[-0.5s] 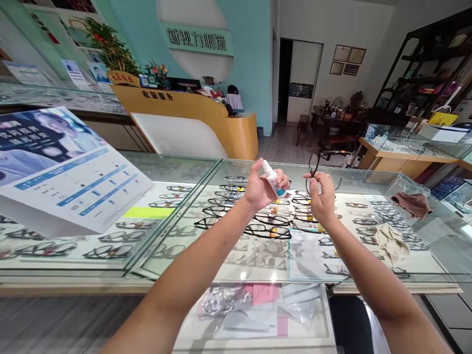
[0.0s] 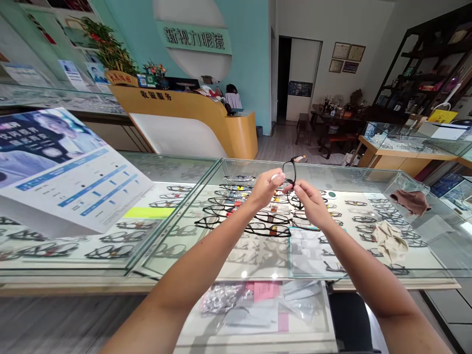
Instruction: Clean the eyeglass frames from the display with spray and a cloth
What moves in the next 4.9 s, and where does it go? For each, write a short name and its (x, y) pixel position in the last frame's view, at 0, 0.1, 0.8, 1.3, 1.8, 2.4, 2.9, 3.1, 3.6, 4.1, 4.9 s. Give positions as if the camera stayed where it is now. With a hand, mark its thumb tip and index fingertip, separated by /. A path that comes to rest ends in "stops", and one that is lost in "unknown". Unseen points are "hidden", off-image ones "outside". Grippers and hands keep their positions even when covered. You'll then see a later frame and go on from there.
small white spray bottle: (278, 179) (279, 179) (288, 188) (197, 166) (202, 169) (206, 178) stops
black-rimmed eyeglasses: (292, 185) (294, 184) (304, 177) (332, 162) (333, 163) (470, 226) outside (400, 239) (330, 115) (312, 121) (307, 118)
beige cleaning cloth: (390, 242) (390, 242) (390, 242) (390, 242) (390, 242) (390, 242) (376, 229) (336, 221) (284, 139) (280, 128) (292, 137)
left hand: (285, 171)/(278, 185) (286, 172)/(277, 185) (299, 189)/(287, 194) (211, 166)/(203, 162) (214, 164)/(206, 164) (355, 229)/(365, 217) (364, 222)/(359, 226) (337, 195)/(330, 202) (274, 116)/(275, 126) (280, 120)/(283, 113) (312, 134)/(306, 123)
right hand: (295, 184)/(288, 194) (296, 184)/(289, 194) (305, 175)/(297, 183) (334, 158)/(329, 161) (334, 157)/(330, 161) outside/(458, 222) outside/(466, 299) (412, 239)/(391, 234) (337, 107)/(317, 116) (315, 112)/(303, 123) (306, 118)/(298, 124)

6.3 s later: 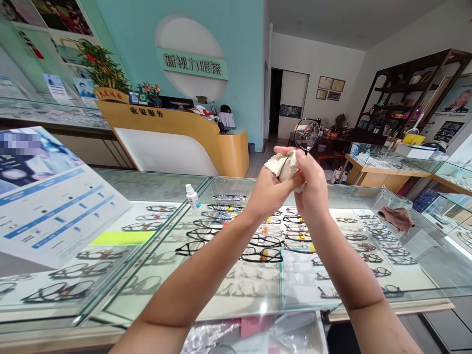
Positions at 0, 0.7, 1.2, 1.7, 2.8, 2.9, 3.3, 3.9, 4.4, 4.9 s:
beige cleaning cloth: (285, 167) (293, 169) (290, 169) (293, 170) (294, 175) (294, 175) (297, 175) (291, 169) (294, 175) (291, 173)
left hand: (318, 175)/(301, 163) (306, 159)/(305, 163) (310, 160)/(303, 167) (311, 168)/(300, 169) (295, 150)/(291, 167) (293, 152)/(290, 163) (304, 154)/(302, 172) (310, 161)/(303, 166) (311, 167)/(304, 168) (288, 139)/(299, 165)
right hand: (292, 149)/(278, 153) (307, 142)/(281, 153) (310, 141)/(279, 154) (314, 138)/(285, 151) (321, 134)/(288, 153) (323, 135)/(288, 155) (314, 139)/(281, 155) (314, 146)/(272, 153) (309, 139)/(277, 140) (308, 142)/(282, 141)

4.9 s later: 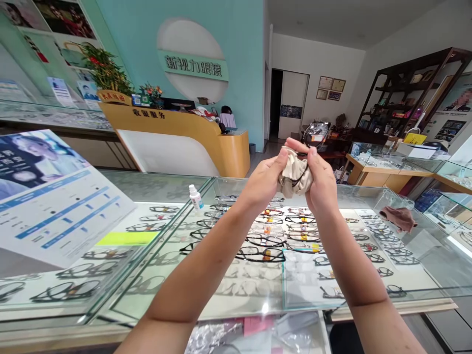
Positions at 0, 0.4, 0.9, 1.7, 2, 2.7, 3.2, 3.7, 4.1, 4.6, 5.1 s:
black-rimmed eyeglasses: (311, 148) (300, 158) (288, 166) (321, 146) (329, 142) (340, 142) (353, 139) (349, 145) (322, 157) (294, 163) (292, 166)
beige cleaning cloth: (294, 173) (273, 165) (268, 175) (277, 166) (297, 179) (309, 190) (311, 196) (296, 177) (273, 179) (261, 187) (268, 185)
left hand: (291, 140)/(301, 165) (260, 121)/(280, 139) (259, 124)/(278, 141) (255, 127)/(278, 140) (287, 161)/(287, 168) (297, 188)/(303, 196) (290, 197)/(290, 200) (277, 157)/(274, 161) (270, 138)/(270, 142) (274, 150)/(268, 152) (274, 152)/(272, 155)
right hand: (310, 143)/(285, 142) (304, 150)/(282, 166) (286, 160)/(269, 180) (329, 138)/(302, 146) (341, 134)/(310, 142) (357, 130)/(315, 136) (369, 129)/(332, 132) (369, 129)/(335, 137) (319, 140)/(308, 159) (291, 152)/(273, 170) (281, 155)/(271, 176)

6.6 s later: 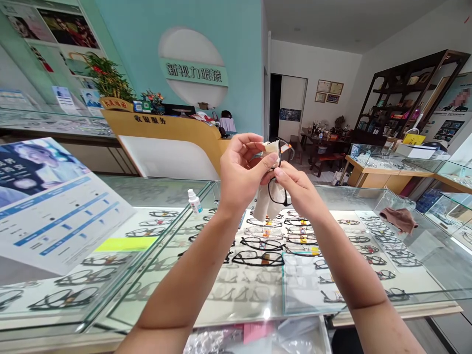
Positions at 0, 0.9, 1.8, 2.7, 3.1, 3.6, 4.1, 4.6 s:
black-rimmed eyeglasses: (280, 170) (281, 171) (280, 172) (291, 175) (287, 180) (290, 172) stops
beige cleaning cloth: (267, 183) (263, 189) (268, 167) (272, 179) (267, 187) (276, 184) (280, 174) (277, 180)
left hand: (282, 153)/(261, 142) (262, 142)/(245, 139) (278, 154)/(258, 141) (278, 154)/(275, 153) (289, 165)/(275, 155) (287, 153)/(284, 165) (292, 158)/(283, 160) (285, 149)/(283, 166)
right hand: (273, 166)/(263, 189) (270, 168)/(263, 188) (272, 163)/(264, 188) (285, 160)/(279, 184) (274, 161)/(278, 189) (293, 151)/(281, 185) stops

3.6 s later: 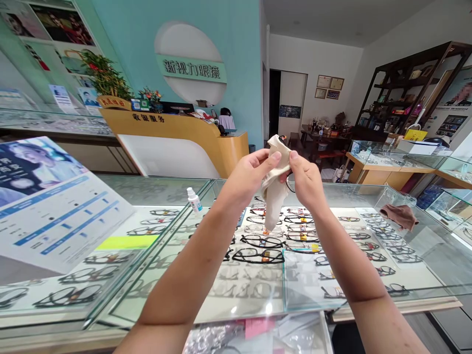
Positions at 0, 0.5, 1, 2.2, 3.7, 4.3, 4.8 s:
black-rimmed eyeglasses: (289, 169) (286, 170) (287, 169) (284, 175) (289, 159) (295, 164) (304, 163)
beige cleaning cloth: (275, 181) (279, 171) (276, 177) (269, 184) (256, 165) (281, 170) (245, 179)
left hand: (286, 150)/(283, 162) (290, 154)/(283, 157) (283, 146)/(282, 163) (280, 149)/(271, 160) (224, 111)/(246, 126) (291, 154)/(292, 171) (260, 146)/(263, 140)
right hand: (292, 147)/(281, 182) (291, 149)/(279, 183) (289, 147)/(278, 183) (281, 158)/(277, 189) (293, 147)/(278, 173) (291, 152)/(294, 176) (302, 148)/(295, 175)

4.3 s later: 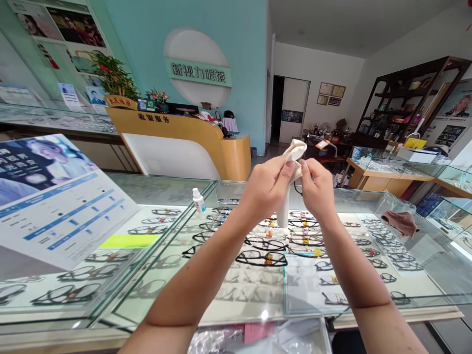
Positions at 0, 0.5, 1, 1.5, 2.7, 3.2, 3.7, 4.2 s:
black-rimmed eyeglasses: (302, 168) (312, 168) (311, 181) (291, 139) (293, 140) stops
beige cleaning cloth: (289, 174) (254, 181) (262, 189) (241, 174) (248, 188) (249, 189) (253, 191) (255, 188)
left hand: (300, 159)/(299, 176) (270, 150)/(272, 145) (303, 188)/(297, 151) (275, 149)/(248, 114) (280, 147)/(259, 125) (280, 147)/(257, 125) (286, 152)/(267, 132) (283, 150)/(264, 129)
right hand: (299, 157)/(300, 180) (311, 154)/(302, 179) (309, 171)/(307, 204) (327, 164)/(335, 140) (323, 156)/(326, 138) (323, 156)/(327, 138) (327, 158)/(335, 136) (334, 159)/(333, 138)

